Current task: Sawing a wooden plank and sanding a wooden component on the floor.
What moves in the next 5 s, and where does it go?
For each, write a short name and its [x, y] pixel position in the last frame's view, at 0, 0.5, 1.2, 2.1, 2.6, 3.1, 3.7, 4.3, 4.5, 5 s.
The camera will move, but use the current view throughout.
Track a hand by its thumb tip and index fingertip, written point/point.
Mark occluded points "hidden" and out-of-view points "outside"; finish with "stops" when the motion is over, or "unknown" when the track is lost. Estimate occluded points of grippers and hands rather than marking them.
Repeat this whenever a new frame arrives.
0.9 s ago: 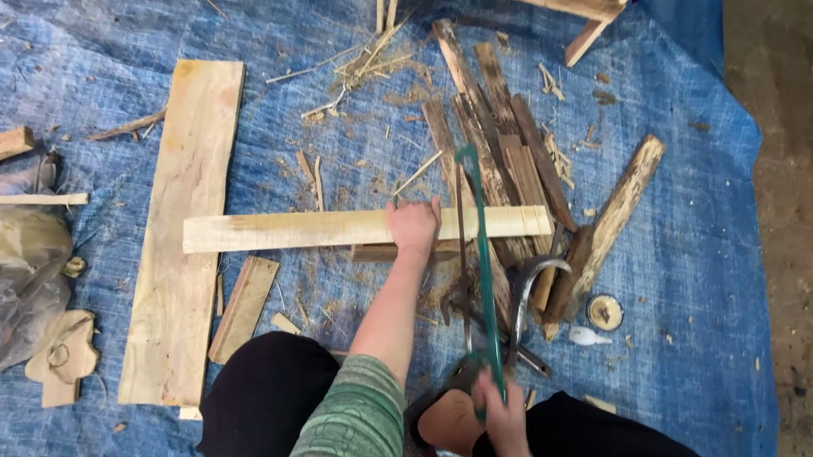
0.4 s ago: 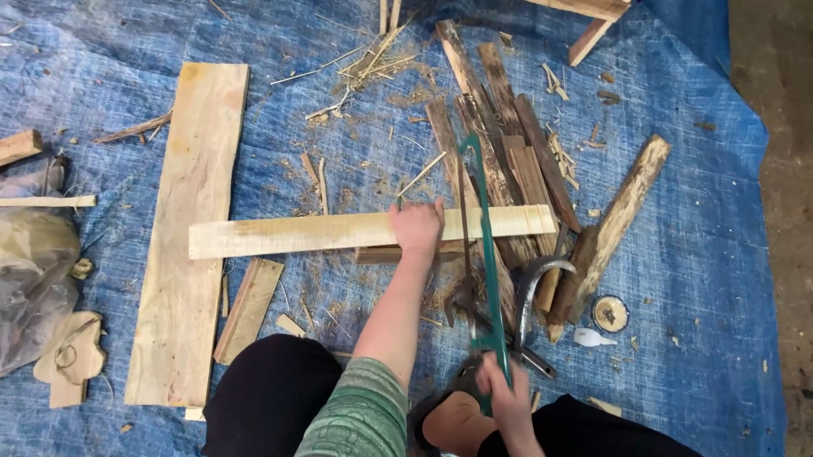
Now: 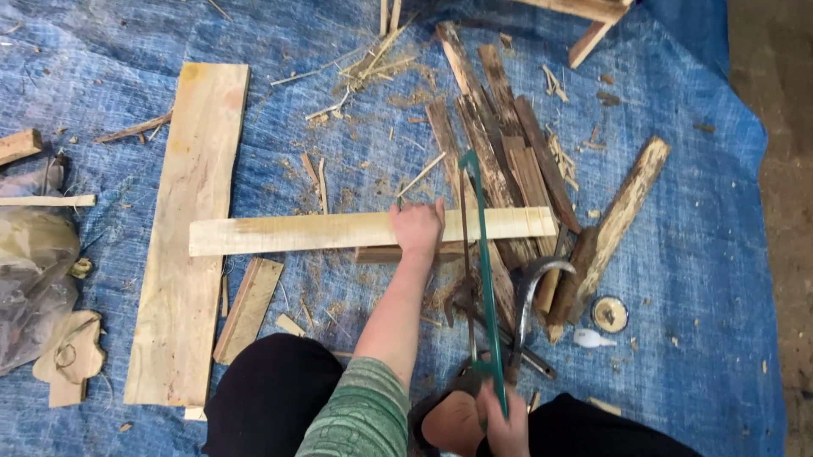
green hacksaw: [485, 270] [492, 266] [499, 245] [487, 236] [486, 225] [484, 206] [483, 243] [484, 230] [485, 214] [486, 246]
right hand: [487, 394]/[481, 397] [492, 388]/[487, 382] [496, 353]/[490, 357] [493, 341]/[487, 351] [488, 325]/[482, 327] [483, 297]/[474, 312] [483, 357]/[476, 368] [484, 335]/[478, 349] [479, 318]/[471, 318] [485, 350]/[479, 371]

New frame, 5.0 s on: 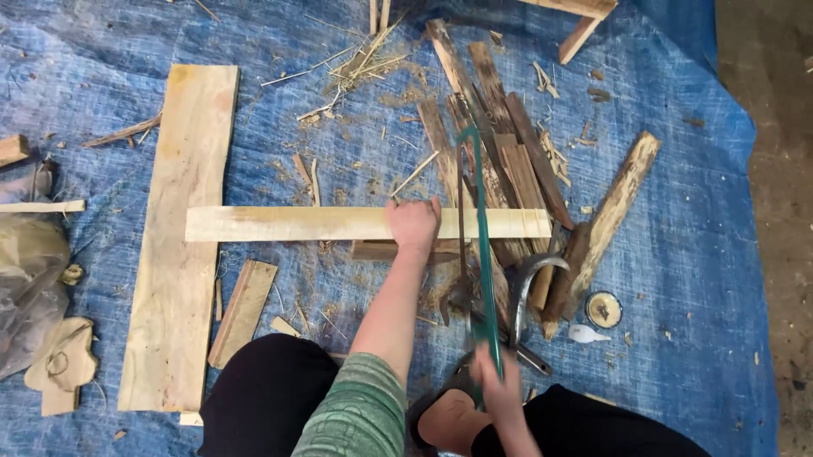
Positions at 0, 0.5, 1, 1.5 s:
green hacksaw: [483, 246] [479, 256] [482, 228] [477, 195]
right hand: [483, 350]/[477, 371] [479, 368]/[473, 367] [481, 330]/[475, 337] [475, 286]/[472, 307]

